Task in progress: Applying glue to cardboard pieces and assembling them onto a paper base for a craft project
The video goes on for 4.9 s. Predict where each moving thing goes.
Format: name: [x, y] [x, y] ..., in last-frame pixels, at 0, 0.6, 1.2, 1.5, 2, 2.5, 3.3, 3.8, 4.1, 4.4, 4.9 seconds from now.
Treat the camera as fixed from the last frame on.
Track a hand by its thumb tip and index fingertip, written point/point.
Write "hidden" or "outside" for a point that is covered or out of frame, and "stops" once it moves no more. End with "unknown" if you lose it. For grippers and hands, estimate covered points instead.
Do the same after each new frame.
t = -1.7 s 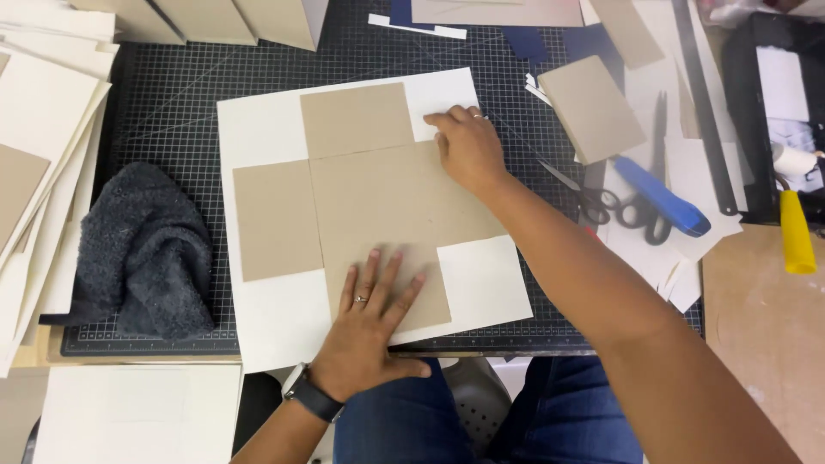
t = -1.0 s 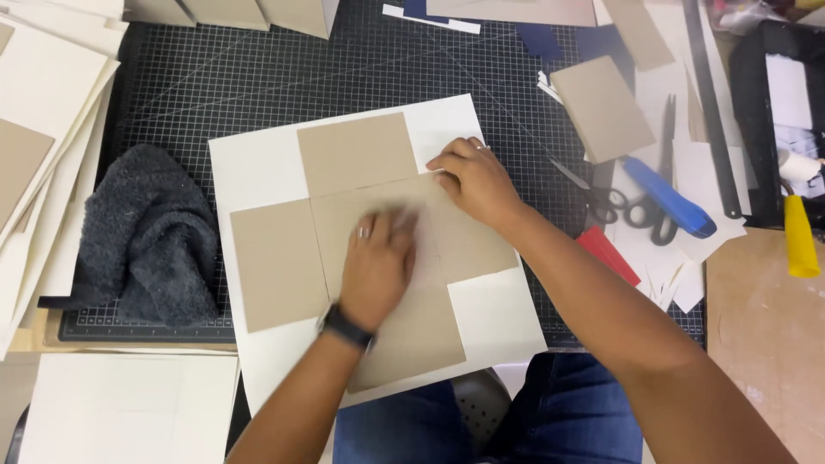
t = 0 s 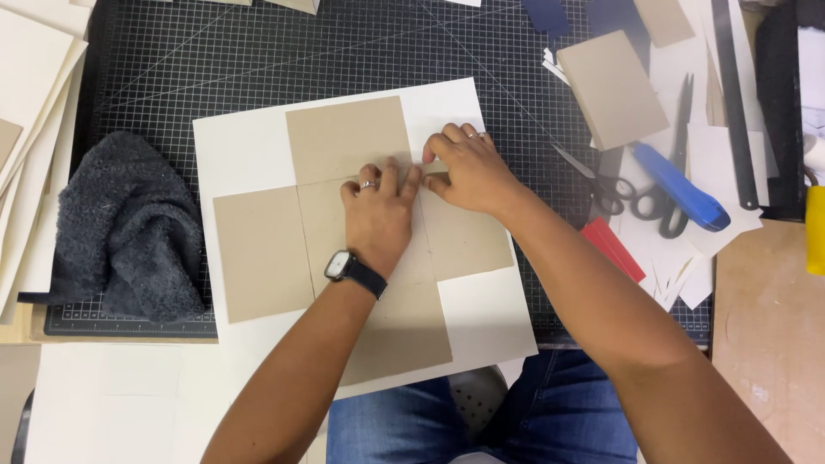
white paper sheet with cross-shaped cardboard: [362, 238] [362, 238] [365, 243] [367, 247] [368, 317] [377, 269] [384, 235] stops
red plastic squeegee: [614, 250] [614, 250] [614, 250] [614, 250] [603, 245] [603, 234] [454, 247] [457, 254] [459, 261] [439, 151] [462, 143]
left hand: [403, 201]/[416, 170] [443, 365]/[447, 296] [377, 372]/[409, 345] [383, 379]/[405, 355] [354, 372]/[369, 371] unknown
right hand: [430, 186]/[432, 164] [457, 214]/[454, 173] [429, 281]/[432, 255] [433, 283]/[442, 270] [612, 240]/[624, 211] [601, 248]/[616, 225] [468, 250]/[460, 242] [474, 260]/[464, 254] [475, 257]/[464, 250] [453, 162]/[445, 151] [479, 155]/[469, 145]

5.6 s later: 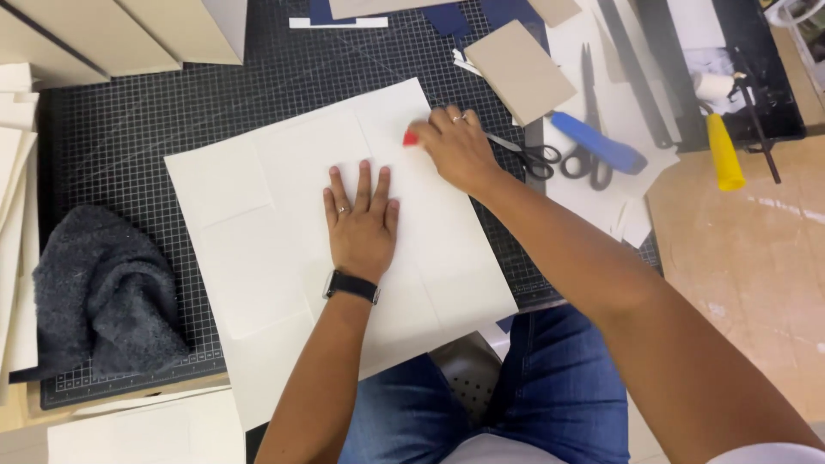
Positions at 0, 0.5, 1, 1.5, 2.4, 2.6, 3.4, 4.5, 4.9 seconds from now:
red plastic squeegee: [411, 137] [457, 244] [444, 253] [422, 265] [377, 169] [428, 245] [495, 204] [461, 166] [453, 240]
left hand: [397, 202]/[387, 171] [401, 205]/[387, 172] [417, 248]/[391, 198] [418, 249]/[391, 197] [388, 244]/[372, 206] [393, 219]/[376, 184] [422, 203]/[395, 169] [426, 203]/[397, 167] [411, 209]/[384, 172]
right hand: [423, 140]/[418, 131] [472, 244]/[464, 241] [458, 252]/[450, 249] [439, 258]/[427, 256] [394, 174]/[385, 169] [439, 239]/[430, 237] [481, 218]/[488, 204] [453, 178]/[472, 173] [469, 234]/[463, 230]

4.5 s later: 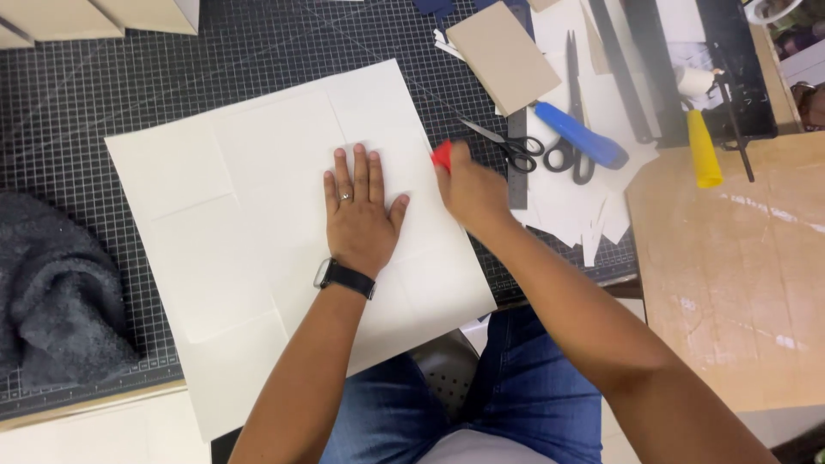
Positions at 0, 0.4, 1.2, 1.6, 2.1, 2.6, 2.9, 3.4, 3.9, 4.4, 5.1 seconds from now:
red plastic squeegee: [443, 156] [435, 235] [377, 139] [361, 150] [376, 142] [356, 146] [352, 154] [377, 212] [399, 257] [363, 173] [390, 142]
left hand: [407, 195]/[375, 157] [391, 202]/[361, 162] [368, 201]/[335, 161] [368, 201]/[334, 161] [360, 198]/[335, 159] [359, 199]/[335, 160] [358, 200]/[337, 162] [353, 196]/[336, 162] [353, 196]/[334, 163] [353, 195]/[335, 162] [392, 210]/[378, 173]
right hand: [435, 169]/[454, 163] [452, 229]/[445, 225] [388, 140]/[386, 133] [375, 145]/[373, 143] [393, 153]/[385, 147] [380, 150]/[368, 145] [374, 155]/[361, 150] [395, 209]/[388, 209] [416, 253]/[408, 252] [383, 179]/[376, 177] [409, 147]/[399, 143]

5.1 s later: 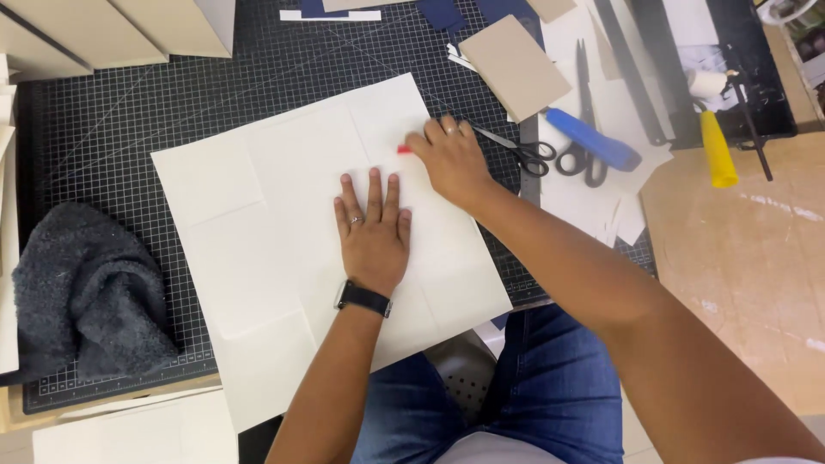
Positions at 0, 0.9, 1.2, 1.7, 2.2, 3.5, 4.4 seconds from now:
red plastic squeegee: [405, 150] [467, 245] [476, 207] [438, 126] [478, 219] [379, 159] [385, 162]
left hand: [407, 213]/[393, 179] [408, 213]/[393, 179] [410, 210]/[383, 173] [411, 211]/[384, 172] [408, 209]/[383, 173] [393, 210]/[366, 173] [386, 208]/[358, 173]
right hand: [422, 154]/[413, 151] [478, 244]/[474, 237] [469, 212]/[485, 210] [434, 141]/[451, 136] [480, 235]/[490, 229] [392, 154]/[388, 148] [407, 162]/[396, 159]

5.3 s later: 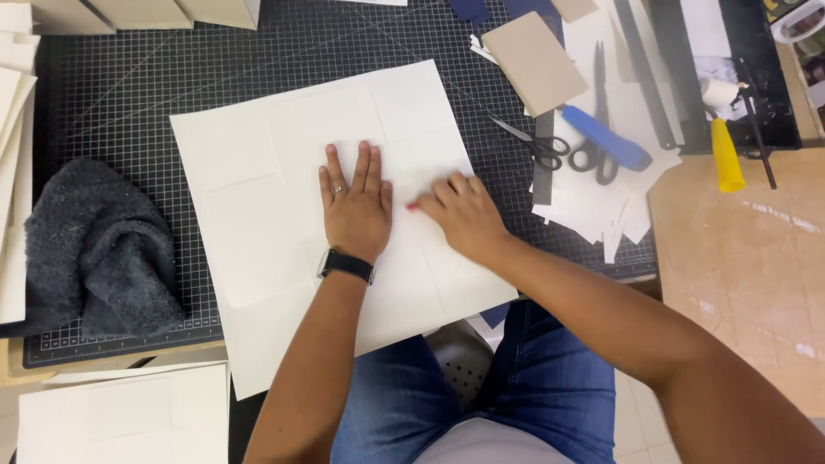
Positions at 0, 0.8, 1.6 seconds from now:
red plastic squeegee: [412, 206] [460, 234] [480, 230]
left hand: [388, 183]/[376, 150] [391, 186]/[377, 154] [394, 200]/[377, 166]
right hand: [432, 203]/[424, 201] [480, 224]/[472, 224] [493, 229]/[488, 220]

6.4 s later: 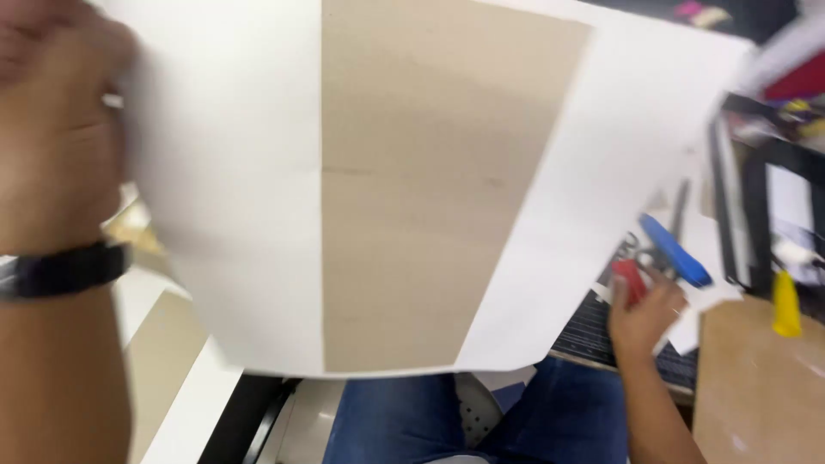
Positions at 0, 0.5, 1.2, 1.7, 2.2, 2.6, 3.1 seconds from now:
white paper sheet with cardboard strip: [419, 187] [463, 227] [463, 216] stops
small cardboard rectangle: hidden [640, 170] [629, 164] [652, 159] outside outside outside
small cardboard rectangle: hidden hidden hidden [637, 164] outside [821, 435] outside
left hand: [101, 64]/[88, 70] [456, 188]/[448, 152] [503, 240]/[494, 201] [504, 240]/[493, 202] [505, 222]/[511, 201] [723, 394]/[755, 390] [757, 436]/[781, 411]
right hand: [622, 279]/[649, 269] [620, 279]/[637, 274] [608, 204]/[659, 167] [628, 199]/[680, 165] [789, 434]/outside [798, 449]/outside outside

